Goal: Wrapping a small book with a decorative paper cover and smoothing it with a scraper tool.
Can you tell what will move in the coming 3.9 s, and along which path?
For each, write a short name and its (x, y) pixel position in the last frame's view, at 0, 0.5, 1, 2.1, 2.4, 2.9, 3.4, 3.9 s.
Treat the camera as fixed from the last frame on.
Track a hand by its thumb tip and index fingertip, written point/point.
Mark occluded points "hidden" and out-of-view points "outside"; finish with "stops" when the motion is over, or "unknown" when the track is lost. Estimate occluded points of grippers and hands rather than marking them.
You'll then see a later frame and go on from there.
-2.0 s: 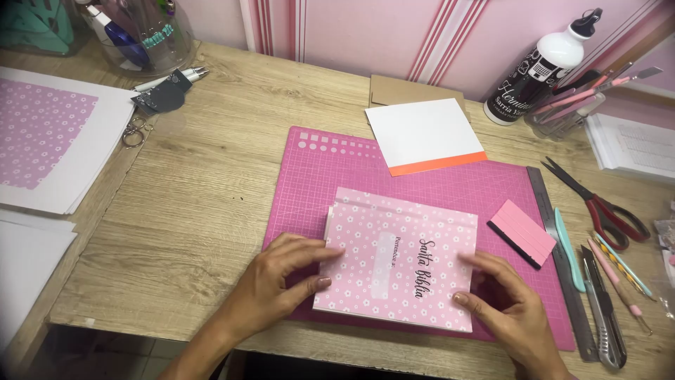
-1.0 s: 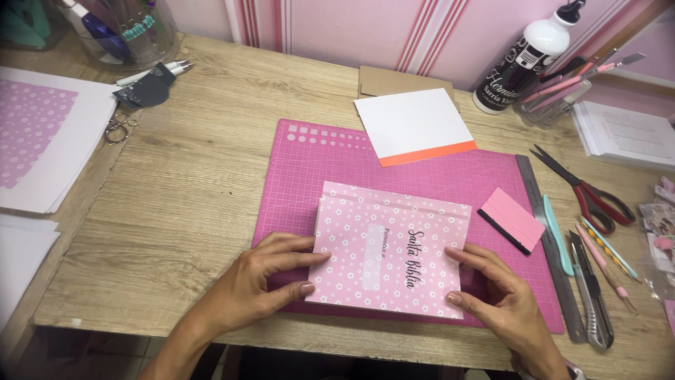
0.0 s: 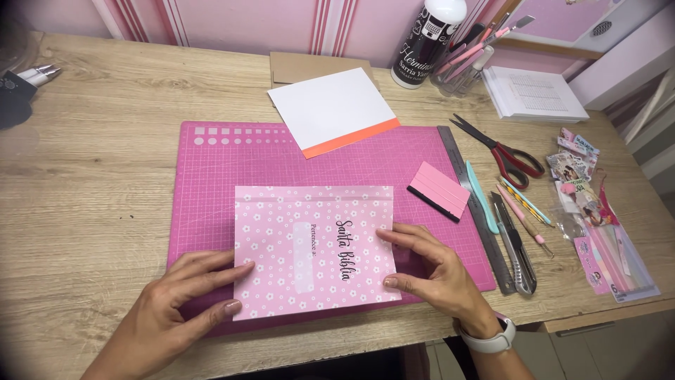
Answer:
left hand: (236, 310)/(251, 269) (237, 310)/(250, 268) (238, 309)/(250, 268) (243, 309)/(257, 262) (244, 323)/(296, 305) (263, 335)/(297, 309) (259, 325)/(291, 310) (320, 252)/(315, 204)
right hand: (386, 283)/(382, 234) (386, 287)/(382, 234) (386, 289)/(382, 235) (392, 290)/(386, 235) (391, 289)/(382, 238) (363, 270)/(353, 227) (321, 270)/(314, 219) (325, 260)/(323, 208)

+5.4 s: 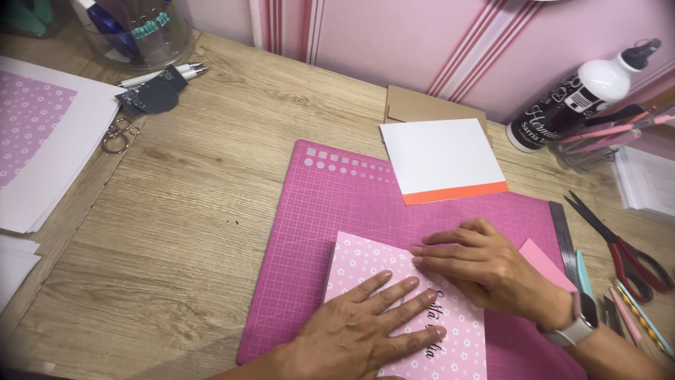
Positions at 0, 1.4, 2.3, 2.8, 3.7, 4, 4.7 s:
pink scraper with black felt edge: (545, 266) (545, 266) (545, 266) (545, 266) (531, 270) (538, 276) (514, 274)
left hand: (403, 376)/(439, 334) outside/(448, 334) outside/(444, 333) outside/(444, 331) outside/(453, 339) outside/(460, 349) outside/(461, 346)
right hand: (440, 273)/(414, 262) (499, 283)/(476, 275) (413, 264)/(410, 259) (342, 245)/(353, 249) (526, 301)/(539, 248) (556, 296)/(530, 261) (515, 285)/(486, 279)

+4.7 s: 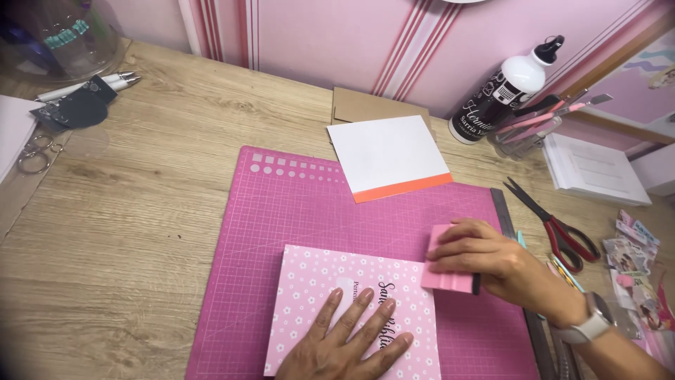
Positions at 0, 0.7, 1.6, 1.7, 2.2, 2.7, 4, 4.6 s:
pink scraper with black felt edge: (451, 260) (358, 244) (298, 200) (312, 201) (317, 218) (377, 228) (468, 258) (480, 269)
left hand: (397, 371)/(408, 334) (396, 354)/(404, 333) (393, 355)/(404, 330) (378, 333)/(398, 306) (377, 338)/(396, 305) (381, 345)/(396, 304) outside/(398, 311) (328, 290)/(347, 258)
right hand: (454, 270)/(429, 267) (371, 247)/(347, 249) (298, 215)/(287, 206) (315, 218)/(302, 203) (320, 232)/(305, 220) (374, 241)/(363, 237) (466, 266)/(452, 267) (374, 313)/(365, 271)

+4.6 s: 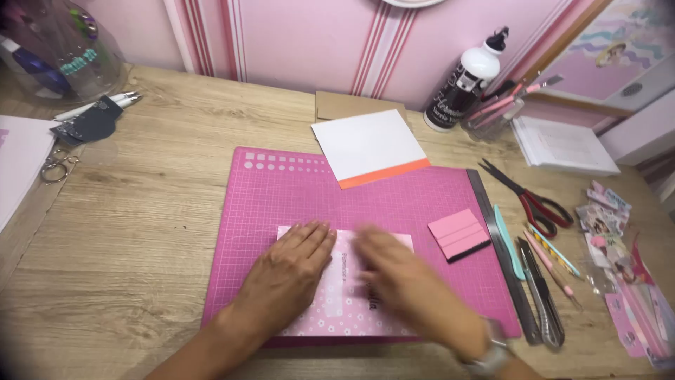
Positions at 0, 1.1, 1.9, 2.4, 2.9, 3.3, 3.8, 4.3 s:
book with pink floral paper cover: (346, 281) (348, 279) (367, 257) (361, 251) (356, 253) (364, 252) (372, 254) (375, 256)
left hand: (322, 261)/(336, 232) (292, 249)/(316, 227) (308, 344)/(317, 281) (361, 329)/(359, 306) (408, 296)/(405, 278) (408, 299)/(405, 280) (392, 349)/(376, 273) (298, 264)/(316, 234)
right hand: (364, 277)/(353, 241) (393, 260)/(394, 221) (415, 235)/(411, 197) (307, 276)/(294, 268) (295, 254)/(307, 259) (335, 165)/(327, 149) (408, 177)/(396, 183) (476, 208)/(397, 195)

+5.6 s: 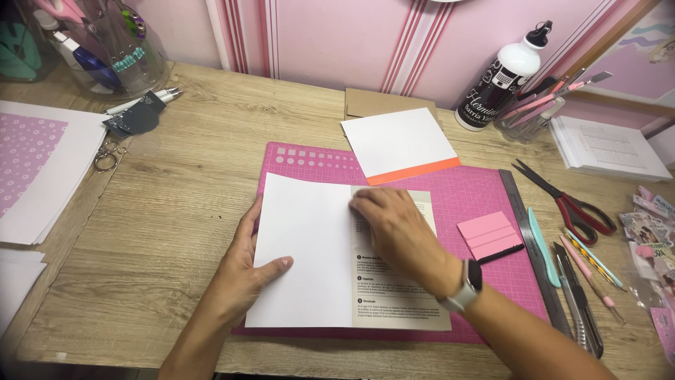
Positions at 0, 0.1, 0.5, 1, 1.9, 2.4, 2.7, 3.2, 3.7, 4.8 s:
book with pink floral paper cover: (351, 256) (350, 257) (352, 255) (397, 258) (414, 262) (463, 230) (407, 250) (384, 265) (448, 290) (448, 290)
white sheet with orange tape strip: (400, 145) (400, 145) (400, 145) (400, 145) (400, 145) (400, 145) (400, 145) (400, 145) (400, 145) (349, 245)
left hand: (292, 258)/(262, 197) (292, 258)/(263, 196) (289, 256)/(262, 195) (400, 315)/(408, 278) (387, 246)/(359, 195) (364, 215)/(315, 139) (342, 235)/(351, 194) (327, 279)/(302, 223) (332, 221)/(323, 182) (344, 332)/(355, 304)
right hand: (378, 214)/(351, 203) (379, 234)/(351, 227) (371, 354)/(351, 326) (490, 247)/(481, 207) (421, 280)/(441, 226) (503, 250)/(492, 243) (462, 253)/(441, 238) (436, 281)/(438, 239) (459, 174)/(466, 174) (579, 253)/(590, 246)

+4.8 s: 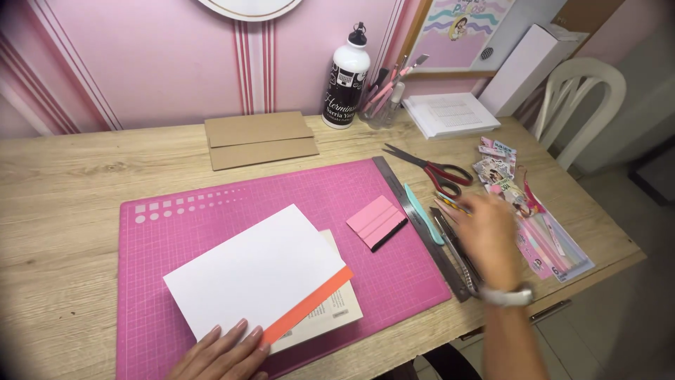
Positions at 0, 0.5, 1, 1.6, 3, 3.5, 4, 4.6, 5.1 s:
white sheet with orange tape strip: (258, 279) (250, 279) (253, 292) (253, 287) (256, 294) (254, 294) (255, 294) (254, 297) (262, 291)
pink weeding pick: (447, 211) (452, 240) (380, 234) (382, 238) (387, 235) (386, 240) (377, 253) (449, 177) (446, 229)
left hand: (266, 375)/(267, 342) (288, 298)/(295, 273) (337, 290)/(334, 259) (340, 287)/(334, 260) (346, 283)/(338, 270) (346, 283)/(340, 276) (340, 277)/(340, 267) (319, 292)/(336, 288) (327, 287)/(335, 289)
right hand: (448, 213)/(455, 204) (427, 247)/(433, 241) (354, 261)/(357, 259) (354, 265)/(354, 263) (360, 259)/(359, 260) (360, 264)/(358, 265) (353, 246)/(336, 232) (447, 201)/(446, 219) (379, 262)/(368, 237)

